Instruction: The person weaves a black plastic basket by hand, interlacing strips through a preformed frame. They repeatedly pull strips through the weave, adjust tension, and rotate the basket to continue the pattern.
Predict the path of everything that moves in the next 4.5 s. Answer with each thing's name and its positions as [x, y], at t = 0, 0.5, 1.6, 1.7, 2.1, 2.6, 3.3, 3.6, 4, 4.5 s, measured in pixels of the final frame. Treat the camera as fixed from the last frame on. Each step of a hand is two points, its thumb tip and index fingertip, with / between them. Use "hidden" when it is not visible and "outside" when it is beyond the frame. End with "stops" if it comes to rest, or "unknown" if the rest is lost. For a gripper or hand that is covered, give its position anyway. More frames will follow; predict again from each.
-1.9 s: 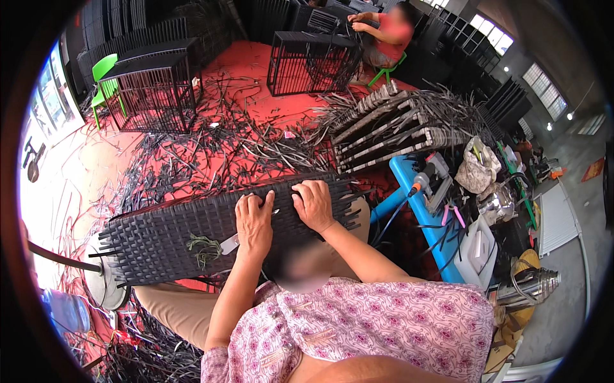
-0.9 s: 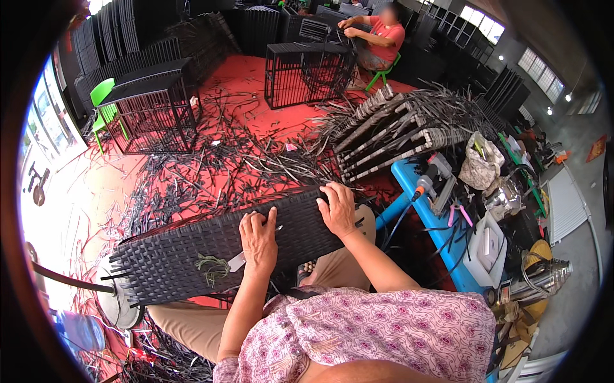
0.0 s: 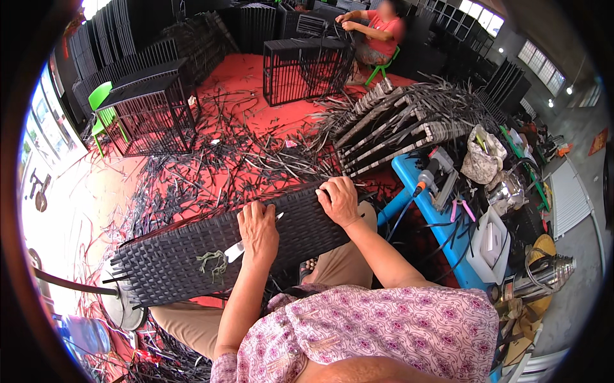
black woven plastic basket: [230, 242] [230, 241] [222, 254] [220, 253] [214, 258] [205, 257] [223, 243] [204, 257] [192, 260] [186, 262]
metal weaving blade with green cord: [236, 251] [241, 248] [242, 258] [236, 266] [210, 270] [165, 291] [149, 291] [142, 290] [135, 294] [137, 295]
left hand: [268, 220]/[271, 208] [274, 217]/[273, 209] [278, 229]/[278, 210] [267, 234]/[267, 214] [239, 235]/[234, 217] [175, 248]/[170, 228] [151, 255]/[149, 244] [158, 256]/[155, 241] [144, 256]/[138, 240] [147, 257]/[141, 242]
right hand: [320, 191]/[326, 189] [319, 191]/[327, 190] [306, 191]/[309, 187] [285, 202]/[286, 197] [251, 220]/[249, 212] [245, 220]/[246, 212] [164, 249]/[165, 242] [169, 244]/[170, 241] [167, 247]/[158, 234] [153, 248]/[149, 240]

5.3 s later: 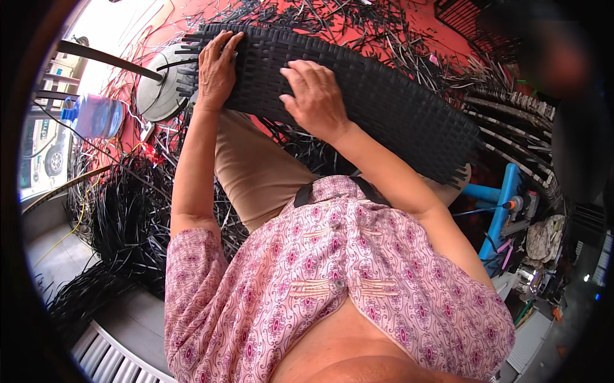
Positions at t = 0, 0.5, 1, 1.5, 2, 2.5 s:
black woven plastic basket: [326, 96] [365, 105] [361, 111] [392, 106] [388, 107] [443, 149]
metal weaving blade with green cord: [195, 98] hidden hidden hidden hidden [285, 101]
left hand: [233, 55]/[243, 33] [230, 50]/[237, 32] [232, 50]/[241, 33] [319, 78]/[329, 55] [248, 62]/[254, 41] [348, 67]/[362, 59]
right hand: [286, 98]/[287, 71] [311, 81]/[329, 53] [336, 108]/[356, 76] [356, 104]/[379, 77] [427, 132]/[448, 120] [398, 134]/[402, 114]

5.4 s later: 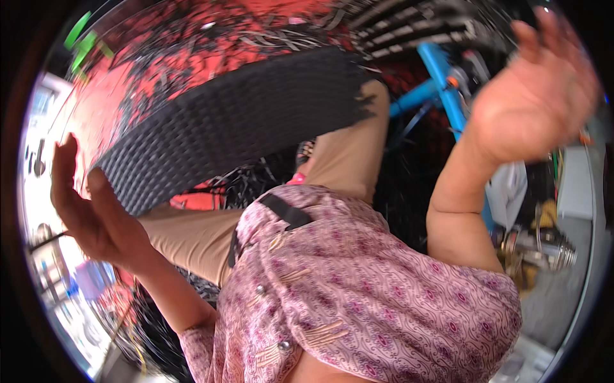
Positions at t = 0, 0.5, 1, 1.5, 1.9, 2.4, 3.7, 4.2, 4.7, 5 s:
black woven plastic basket: [230, 120] [255, 102] [252, 111] [249, 112] [241, 118] [228, 124] [211, 125] stops
long black plastic strips: hidden hidden hidden hidden hidden hidden [308, 117] [321, 145] [332, 155] [335, 154]
left hand: [83, 172]/[61, 146] [222, 67]/[214, 67] [208, 75]/[202, 79] [216, 66]/[211, 68] [215, 68]/[210, 70] [222, 72]/[214, 82] [305, 128]/[322, 115] [301, 117]/[318, 125] [318, 120]/[329, 129] [332, 131]/[336, 133]

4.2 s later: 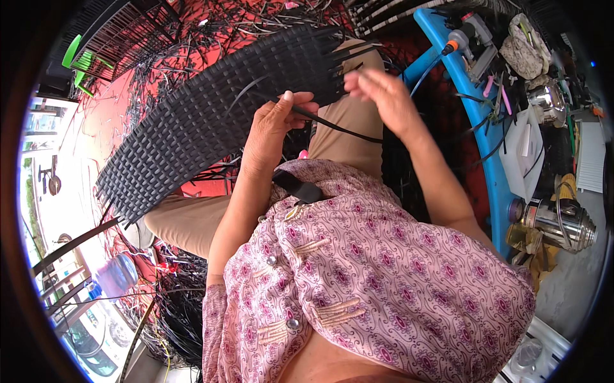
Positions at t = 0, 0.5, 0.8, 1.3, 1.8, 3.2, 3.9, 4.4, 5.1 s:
black woven plastic basket: [211, 115] [211, 115] [211, 115] [211, 115] [229, 109] [228, 117] [232, 116] [229, 116] [220, 114]
long black plastic strips: [315, 118] [329, 126] [332, 125] [328, 127] [322, 120] [300, 115] [301, 115] [300, 110] [338, 98]
left hand: [289, 92]/[311, 98] [309, 94]/[324, 101] [326, 103]/[332, 105] [313, 100]/[310, 96] [235, 72]/[237, 73] [225, 66]/[225, 68] [224, 67]/[224, 70] [226, 67]/[224, 67] [249, 58]/[252, 56]
right hand: [361, 76]/[348, 79] outside [392, 68]/[384, 72] [391, 118]/[385, 130] [398, 116]/[394, 117] [389, 106]/[390, 108] [392, 102]/[393, 102] [392, 103]/[394, 105] [476, 90]/[470, 85]

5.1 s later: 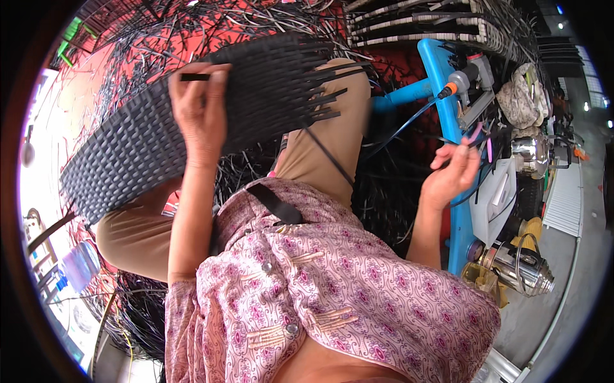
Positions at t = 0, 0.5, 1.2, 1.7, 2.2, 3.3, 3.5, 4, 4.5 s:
black woven plastic basket: [197, 115] [197, 115] [197, 115] [197, 115] [197, 115] [160, 136] [173, 143] [182, 151] [186, 141]
long black plastic strips: [312, 137] [235, 160] [188, 54] [240, 118] [283, 159] [313, 116] [320, 116] [343, 117] [347, 127]
left hand: [220, 71]/[225, 69] [199, 138]/[211, 127] [48, 133]/[51, 125] [102, 106]/[111, 94] [271, 146]/[280, 147] [135, 170]/[146, 161] [149, 170]/[163, 170] [127, 192]/[133, 203] [239, 76]/[247, 70]
right hand: [464, 146]/[459, 138] [243, 151]/[246, 151] [403, 73]/[382, 58] [399, 139]/[393, 117] [252, 130]/[242, 132] [282, 68]/[272, 76] [285, 86]/[276, 90] [311, 75]/[297, 72] [292, 87]/[295, 87]

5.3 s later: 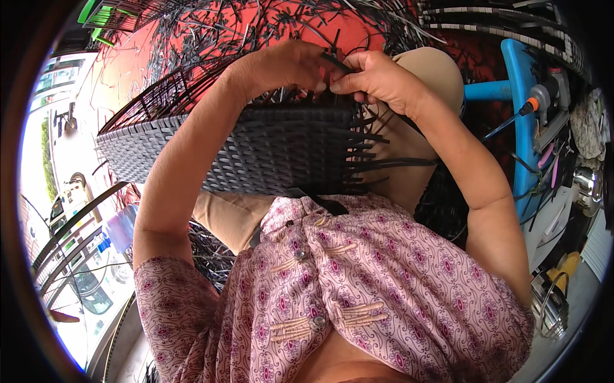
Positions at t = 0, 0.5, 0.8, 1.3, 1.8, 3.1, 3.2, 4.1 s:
black woven plastic basket: [245, 142] [236, 143] [238, 141] [232, 143] [231, 145] [221, 151] [220, 152] [212, 150]
long black plastic strips: [413, 124] [442, 153] [439, 154] [436, 154] [435, 151] [423, 156] [419, 156] [396, 160]
left hand: [321, 86]/[338, 74] [306, 92]/[308, 89] [289, 82]/[298, 78] [268, 86]/[273, 84] [249, 87]/[262, 80] [240, 98]/[247, 92] [239, 100]/[246, 95] [226, 103]/[236, 92]
right hand: [332, 87]/[332, 83] [393, 89]/[398, 96] [373, 91]/[377, 98] [386, 90]/[388, 96] [369, 90]/[372, 98] [354, 99]/[363, 109] [349, 97]/[359, 108] [330, 91]/[336, 93]

